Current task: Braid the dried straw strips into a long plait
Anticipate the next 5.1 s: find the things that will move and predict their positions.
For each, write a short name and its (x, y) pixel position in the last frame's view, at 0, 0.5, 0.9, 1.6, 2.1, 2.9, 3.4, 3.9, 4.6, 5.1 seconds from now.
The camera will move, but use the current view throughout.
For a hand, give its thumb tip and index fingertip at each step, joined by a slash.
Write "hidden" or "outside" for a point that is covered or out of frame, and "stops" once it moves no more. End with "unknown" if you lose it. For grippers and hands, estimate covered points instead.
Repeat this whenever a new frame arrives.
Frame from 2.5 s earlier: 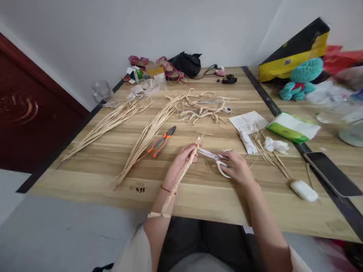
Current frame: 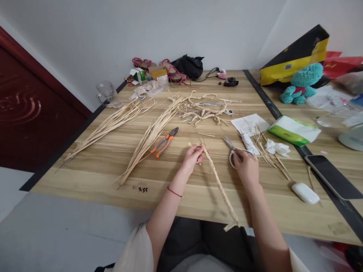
braided straw plait: (219, 184) (217, 179) (212, 189) (220, 189) (220, 189) (222, 190) (223, 190) (223, 189) (219, 187) (220, 186)
left hand: (205, 147)/(206, 147) (204, 147)/(207, 143) (214, 156)/(215, 151) (200, 150)/(198, 146) (208, 154)/(208, 153) (208, 151)/(205, 150) (206, 152)/(203, 144) (207, 154)/(206, 144) (207, 151)/(204, 150) (207, 154)/(206, 152)
right hand: (235, 155)/(234, 150) (230, 155)/(228, 151) (212, 166)/(212, 146) (216, 162)/(214, 147) (214, 166)/(211, 149) (210, 166)/(207, 154) (211, 169)/(206, 155) (212, 168)/(207, 153) (212, 163)/(213, 148) (213, 163)/(213, 147)

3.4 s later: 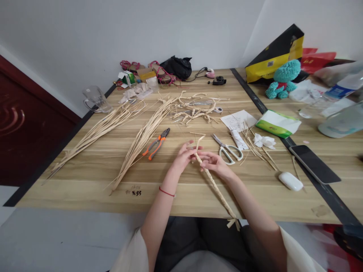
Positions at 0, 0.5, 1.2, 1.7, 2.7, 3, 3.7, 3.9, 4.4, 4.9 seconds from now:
left hand: (197, 151)/(194, 143) (197, 153)/(197, 143) (198, 150)/(196, 148) (198, 153)/(197, 151) (197, 161)/(196, 156) (197, 161)/(196, 157) (198, 160)/(196, 155) (198, 162)/(197, 155) (198, 162)/(194, 157) (197, 160)/(194, 156)
right hand: (202, 167)/(197, 154) (203, 166)/(197, 152) (203, 161)/(203, 146) (204, 161)/(203, 145) (202, 169)/(198, 153) stops

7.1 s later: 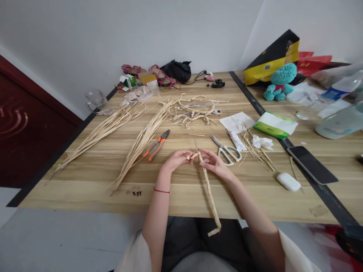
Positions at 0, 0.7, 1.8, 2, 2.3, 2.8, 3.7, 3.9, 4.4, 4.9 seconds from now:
braided straw plait: (209, 192) (210, 190) (214, 188) (215, 188) (216, 189) (221, 186) stops
left hand: (193, 156)/(196, 158) (200, 154)/(196, 154) (192, 151)/(191, 145) (192, 149)/(192, 146) (193, 153)/(193, 146) (196, 152)/(195, 145) (193, 149)/(193, 149) (193, 148)/(195, 149) (189, 146)/(196, 146) (192, 147)/(197, 148)

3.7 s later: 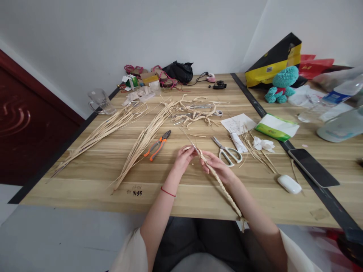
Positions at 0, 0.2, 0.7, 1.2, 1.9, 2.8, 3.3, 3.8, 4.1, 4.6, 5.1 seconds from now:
right hand: (208, 164)/(201, 153) (208, 163)/(202, 152) (208, 163)/(201, 153) (202, 162)/(199, 156) (198, 156)/(198, 158) (203, 153)/(202, 155) stops

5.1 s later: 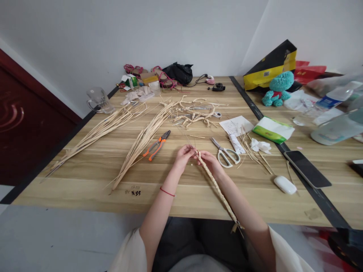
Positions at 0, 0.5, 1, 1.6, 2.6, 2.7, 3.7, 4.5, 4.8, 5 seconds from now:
braided straw plait: (217, 187) (217, 189) (216, 189) (215, 190) (213, 191) (212, 191) (214, 190) (211, 191) stops

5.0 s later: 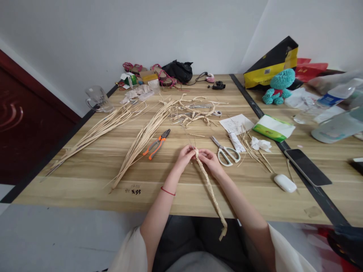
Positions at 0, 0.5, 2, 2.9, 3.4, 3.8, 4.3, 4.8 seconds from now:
left hand: (197, 151)/(196, 151) (198, 151)/(197, 151) (198, 149)/(197, 151) (197, 147)/(196, 151) (191, 143)/(198, 150) (198, 151)/(199, 146) stops

